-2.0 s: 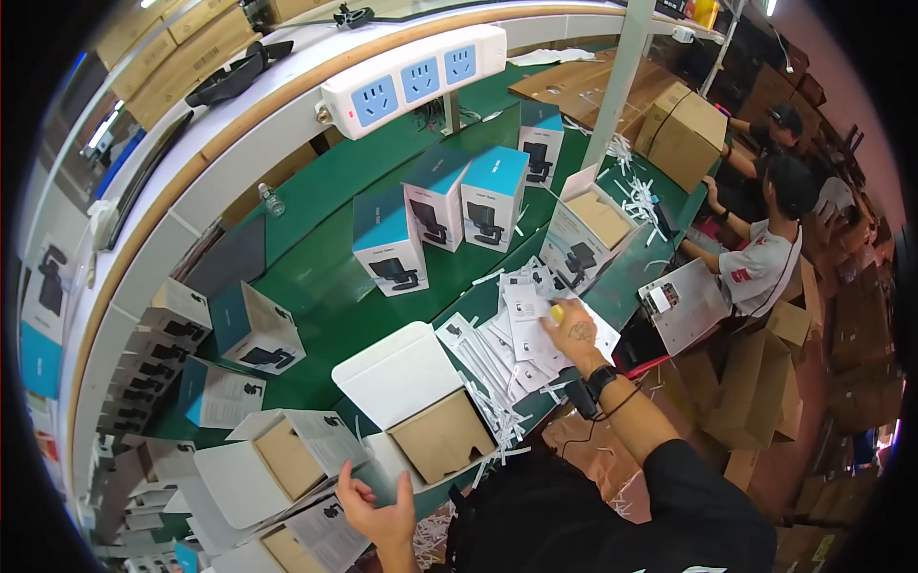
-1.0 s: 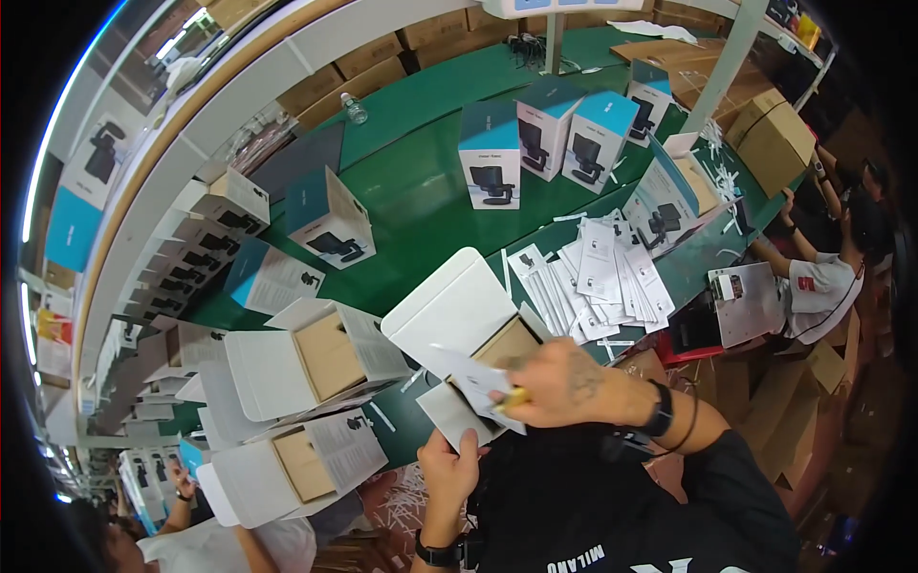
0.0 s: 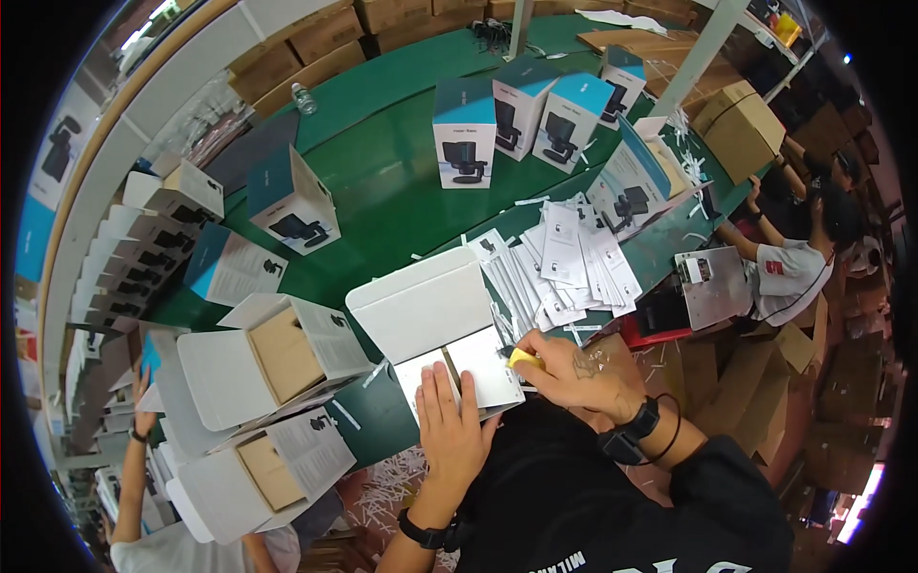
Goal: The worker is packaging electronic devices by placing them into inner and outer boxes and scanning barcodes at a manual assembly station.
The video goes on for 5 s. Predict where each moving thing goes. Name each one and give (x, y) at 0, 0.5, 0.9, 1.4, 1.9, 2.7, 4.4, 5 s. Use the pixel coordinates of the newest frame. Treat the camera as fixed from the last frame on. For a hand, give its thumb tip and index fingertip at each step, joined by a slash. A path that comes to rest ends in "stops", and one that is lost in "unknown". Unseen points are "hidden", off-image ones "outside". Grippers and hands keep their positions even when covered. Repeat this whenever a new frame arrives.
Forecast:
white product box with teal lid: (452, 365) (456, 361) (458, 358) (446, 356) (435, 354) (433, 353) (394, 399) (382, 406)
yellow utility knife: (521, 358) (533, 349) (529, 343) (568, 402) (419, 383) (420, 401) (456, 410) (445, 420)
right hand: (519, 364)/(526, 348) (531, 360)/(535, 350) (523, 350)/(526, 341) (569, 425)/(580, 405) (431, 392)/(423, 374) (408, 410)/(412, 393) (442, 424)/(458, 419) (436, 431)/(441, 439)

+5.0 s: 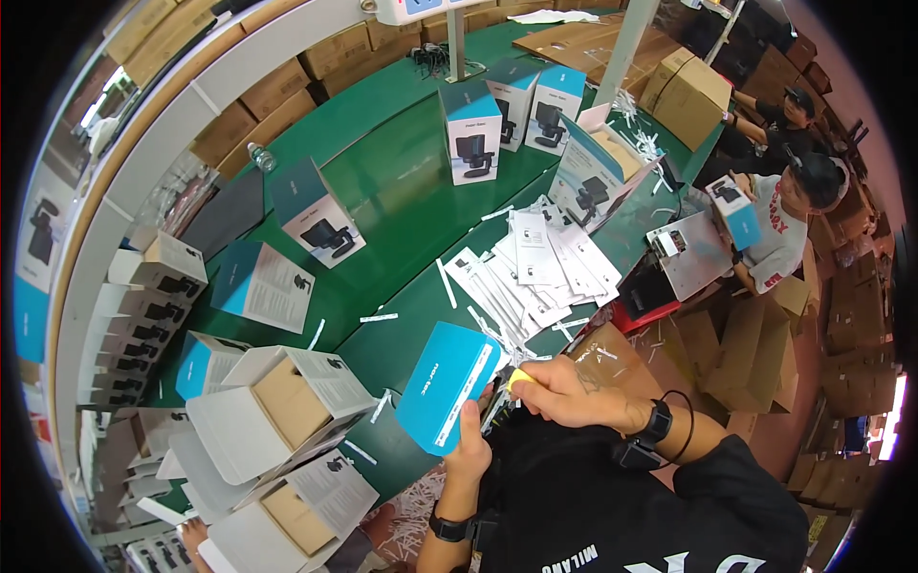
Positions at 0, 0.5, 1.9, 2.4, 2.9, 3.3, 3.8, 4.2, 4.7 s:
white product box with teal lid: (450, 387) (445, 390) (413, 408) (407, 413) (398, 417) (402, 413) (404, 405) (379, 389) (343, 240)
yellow utility knife: (518, 378) (496, 384) (492, 364) (491, 389) (490, 413) (496, 423) (479, 427) (525, 364) (525, 292)
left hand: (470, 403)/(467, 375) (459, 408)/(450, 382) (452, 421)/(448, 407) (451, 465)/(434, 450) (434, 466)/(393, 444) (455, 448)/(417, 417) (432, 442)/(392, 382) (391, 437)/(377, 364) (345, 279)/(328, 233)
right hand: (514, 390)/(518, 400) (495, 392)/(500, 407) (487, 402)/(477, 361) (486, 408)/(467, 385) (482, 417)/(463, 402) (481, 427)/(467, 411) (468, 429)/(461, 417) (507, 380)/(506, 362) (509, 306)/(517, 281)

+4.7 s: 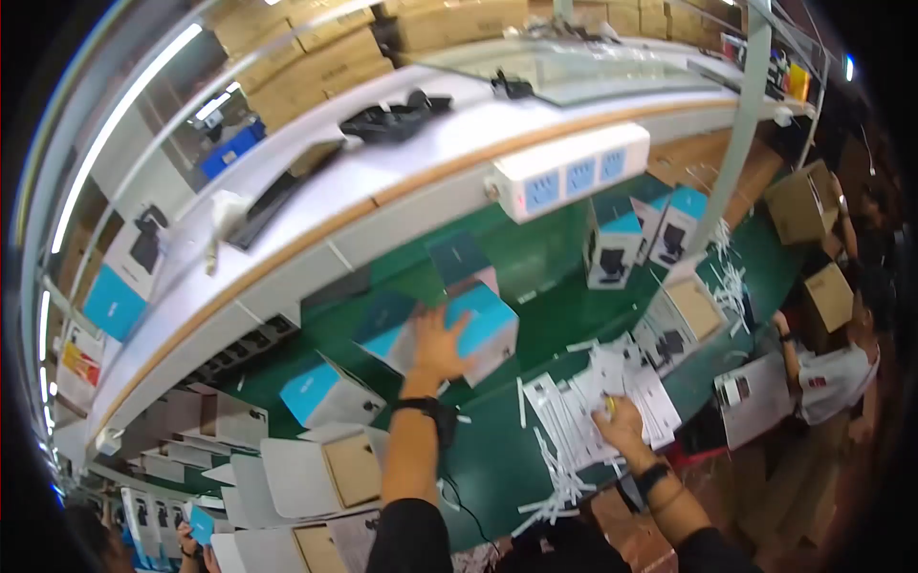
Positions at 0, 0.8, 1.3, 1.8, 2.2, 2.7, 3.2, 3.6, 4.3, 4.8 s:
white product box with teal lid: (349, 470) (355, 460) (486, 459) (488, 453) (481, 461) (481, 461) (475, 469) stops
yellow utility knife: (610, 405) (626, 386) (631, 371) (478, 493) (509, 501) (588, 481) (531, 456) (542, 462) (541, 459) (528, 459)
white instruction leaflet: hidden (606, 367) (609, 358) (447, 491) (430, 473) hidden hidden hidden hidden hidden
left hand: (462, 360)/(458, 318) (402, 482)/(386, 480) (500, 510)/(495, 508) (456, 511)/(436, 492) (453, 508)/(429, 488) (445, 509)/(420, 485) (509, 510)/(488, 476) (516, 509)/(504, 473) unknown
right hand: (593, 415)/(605, 395) (603, 396)/(621, 398) (613, 379)/(620, 374) (472, 496)/(478, 479) (494, 510)/(486, 487) (566, 480)/(564, 465) (515, 476)/(528, 444) (544, 469)/(548, 457) (541, 463)/(545, 455) (524, 466)/(530, 454)

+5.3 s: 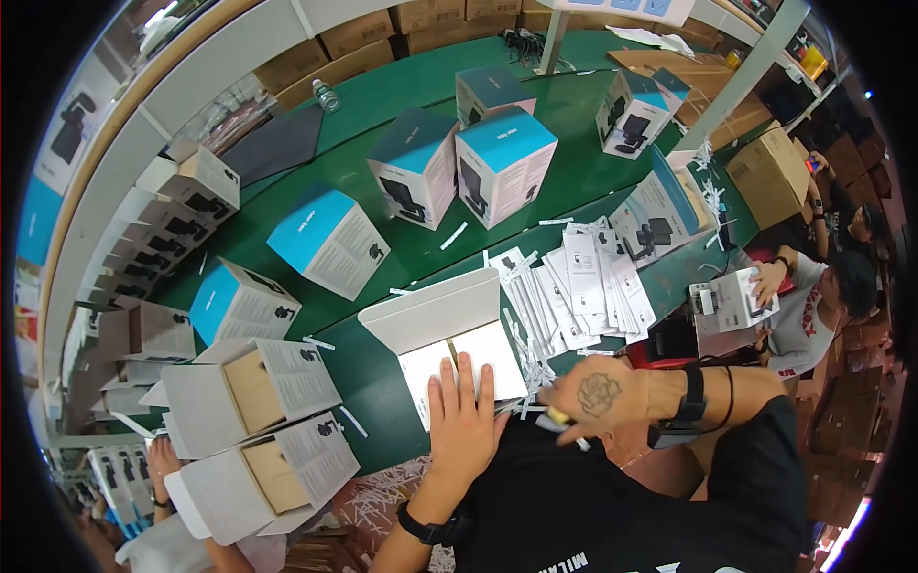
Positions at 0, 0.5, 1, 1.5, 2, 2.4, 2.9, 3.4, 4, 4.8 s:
white product box with teal lid: (456, 358) (447, 353) (447, 354) (454, 370) (436, 390) (424, 396) (438, 395) (442, 395) (457, 388) (463, 402)
yellow utility knife: (556, 415) (432, 374) (420, 380) (558, 317) (449, 331) (506, 406) (504, 411) (494, 389) (579, 353) (528, 423)
left hand: (500, 411)/(487, 367) (490, 411)/(480, 393) (490, 408)/(482, 400) (492, 425)/(481, 410) (458, 421)/(450, 399) (427, 421)/(440, 398) (445, 419)/(451, 390) (452, 417)/(451, 387) (454, 417)/(452, 385) (454, 451)/(422, 416)
right hand: (559, 425)/(562, 399) (440, 376)/(444, 364) (423, 382)/(430, 368) (532, 339)/(550, 330) (454, 341)/(449, 334) (504, 417)/(499, 384) (491, 413)/(487, 394) (484, 393)/(499, 382) (540, 395)/(536, 348) (511, 430)/(506, 400)

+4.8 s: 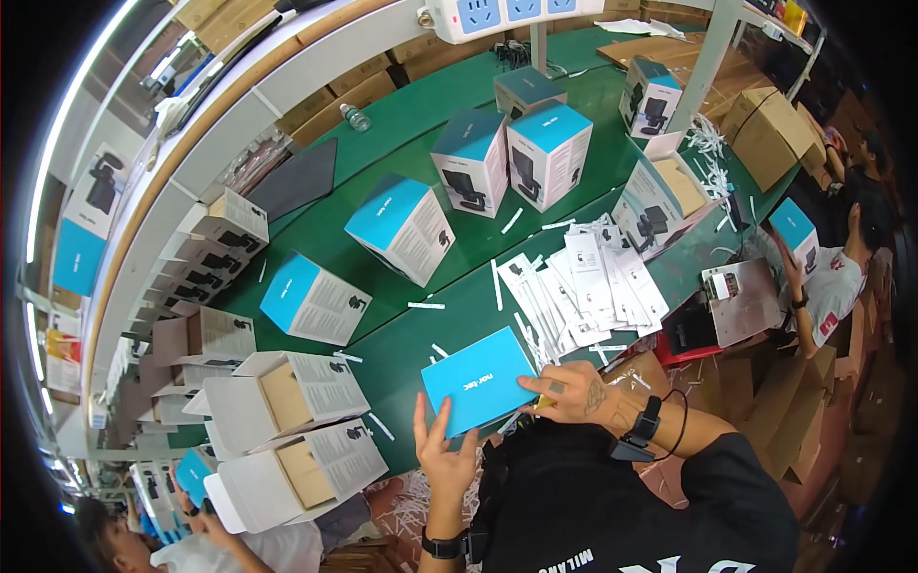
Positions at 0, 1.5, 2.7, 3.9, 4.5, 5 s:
white product box with teal lid: (479, 382) (416, 319) (437, 195) stops
white product box with teal lid: (285, 397) (285, 397) (323, 374) (438, 361) stops
yellow utility knife: (544, 403) (597, 380) (588, 309) (455, 420) (464, 408) (500, 356)
white instruction leaflet: hidden hidden (581, 276) (393, 392) hidden hidden
left hand: (479, 431)/(450, 400) (413, 371)/(407, 296) (357, 403)/(350, 398) (398, 419)/(376, 415) (412, 428)/(395, 418) (479, 406)/(443, 370)
right hand: (529, 410)/(522, 381) (575, 392)/(577, 384) (584, 314)/(588, 312) (453, 431)/(449, 413) (458, 419)/(441, 397) (483, 369)/(495, 347)

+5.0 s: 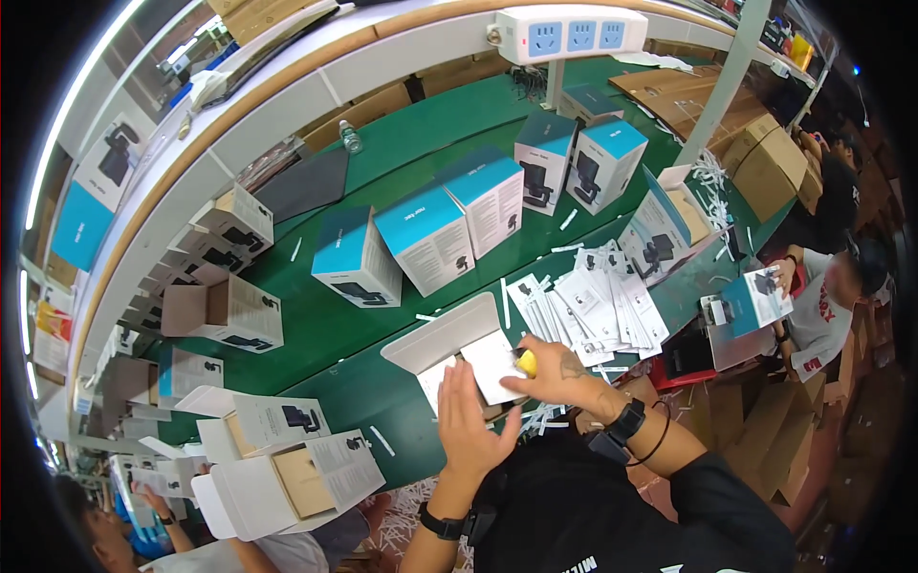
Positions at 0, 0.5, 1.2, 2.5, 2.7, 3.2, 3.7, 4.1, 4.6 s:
white product box with teal lid: (466, 370) (469, 376) hidden (454, 384) (449, 375) (450, 387) (443, 390) (443, 387) (439, 400)
yellow utility knife: (526, 362) (538, 358) (518, 352) (447, 398) (447, 403) (426, 406) (408, 421) (409, 404) (535, 328)
right hand: (511, 373)/(521, 354) (537, 365)/(534, 357) (523, 358)/(526, 355) (452, 401)/(450, 393) (448, 404)/(443, 397) (437, 411)/(433, 409) (409, 418)/(407, 413) (407, 418)/(418, 402) (517, 334)/(519, 310)

